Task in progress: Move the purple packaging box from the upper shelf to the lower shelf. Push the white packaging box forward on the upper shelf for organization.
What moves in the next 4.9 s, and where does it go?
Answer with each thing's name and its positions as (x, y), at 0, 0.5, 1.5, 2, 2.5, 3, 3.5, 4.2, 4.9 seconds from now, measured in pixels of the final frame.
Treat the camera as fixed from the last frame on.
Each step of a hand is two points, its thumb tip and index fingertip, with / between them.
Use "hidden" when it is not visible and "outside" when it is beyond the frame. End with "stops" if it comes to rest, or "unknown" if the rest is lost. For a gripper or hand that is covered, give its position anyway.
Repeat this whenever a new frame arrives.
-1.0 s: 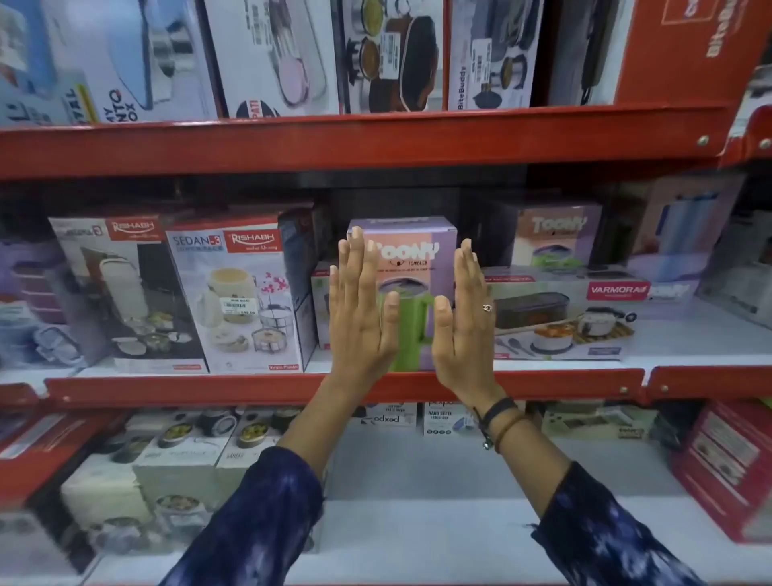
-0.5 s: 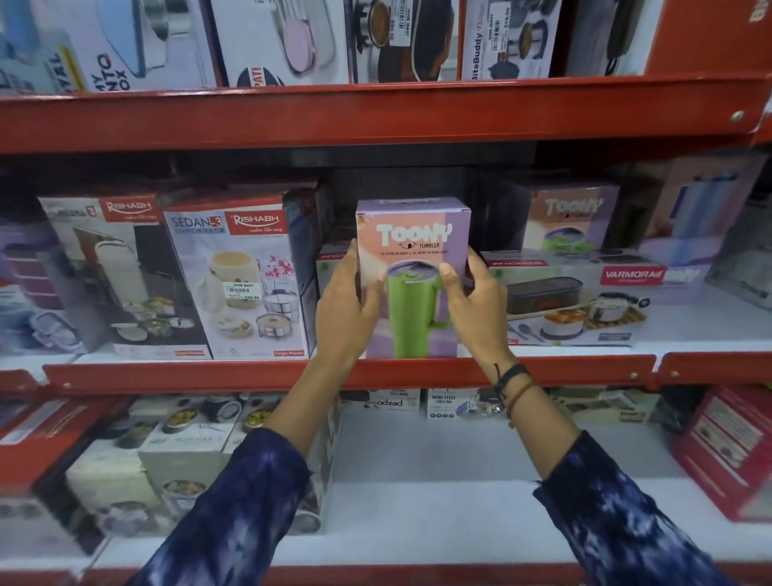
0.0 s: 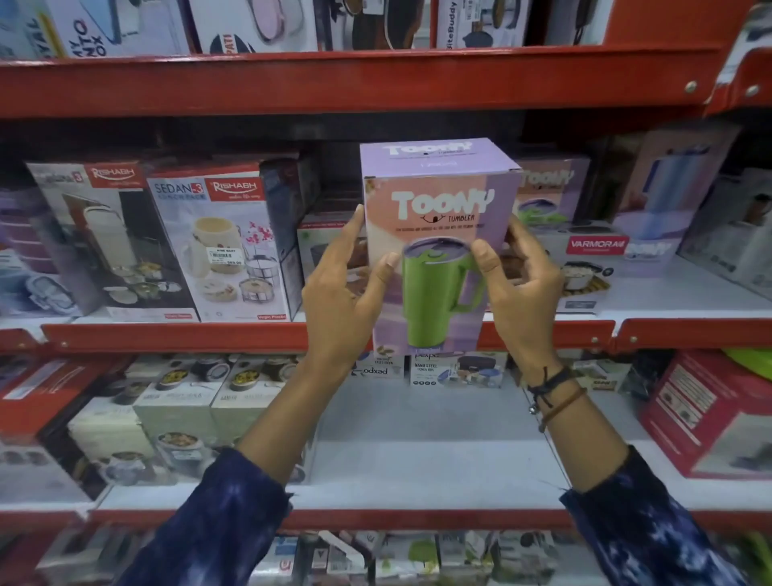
purple Toony tumbler box: (434, 251) (491, 378) (472, 435) stops
white Varmora lunch box carton: (560, 271) (560, 271) (560, 271) (539, 265) (549, 247) (482, 303) (435, 295) (371, 271) (370, 276)
left hand: (389, 253)/(354, 205) (448, 389)/(429, 340) (450, 410)/(444, 388) (471, 272)/(454, 254) (451, 259)/(452, 242) (389, 307)/(379, 294) (346, 308)/(329, 286) (333, 300)/(311, 263) (338, 314)/(323, 289)
right hand: (477, 241)/(502, 211) (527, 382)/(553, 343) (532, 411)/(540, 385) (595, 270)/(626, 254) (614, 266)/(646, 242) (561, 314)/(583, 287) (508, 310)/(538, 280) (432, 285)/(459, 238) (435, 305)/(446, 260)

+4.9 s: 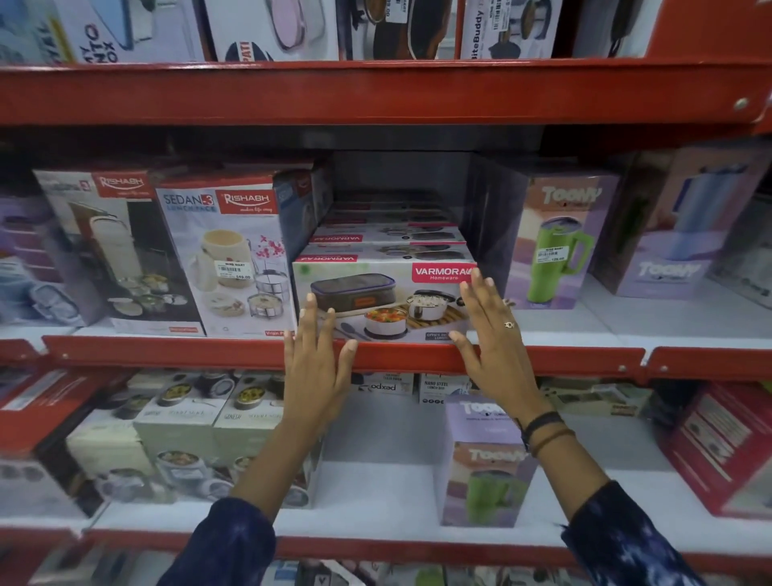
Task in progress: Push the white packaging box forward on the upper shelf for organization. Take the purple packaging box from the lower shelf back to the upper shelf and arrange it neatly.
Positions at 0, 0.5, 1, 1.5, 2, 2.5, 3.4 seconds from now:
purple Toony tumbler box: (485, 464) (485, 464) (498, 461) (514, 418) (538, 399) (616, 239) (578, 263)
left hand: (351, 336)/(336, 308) (450, 468)/(425, 426) (481, 493)/(457, 465) (470, 423)/(455, 394) (497, 403)/(466, 368) (563, 276)/(539, 240) (536, 302)/(556, 248)
right hand: (454, 328)/(467, 281) (542, 454)/(546, 426) (549, 489)/(542, 456) (572, 427)/(580, 395) (601, 404)/(602, 373) (636, 289)/(678, 241) (601, 291)/(619, 243)

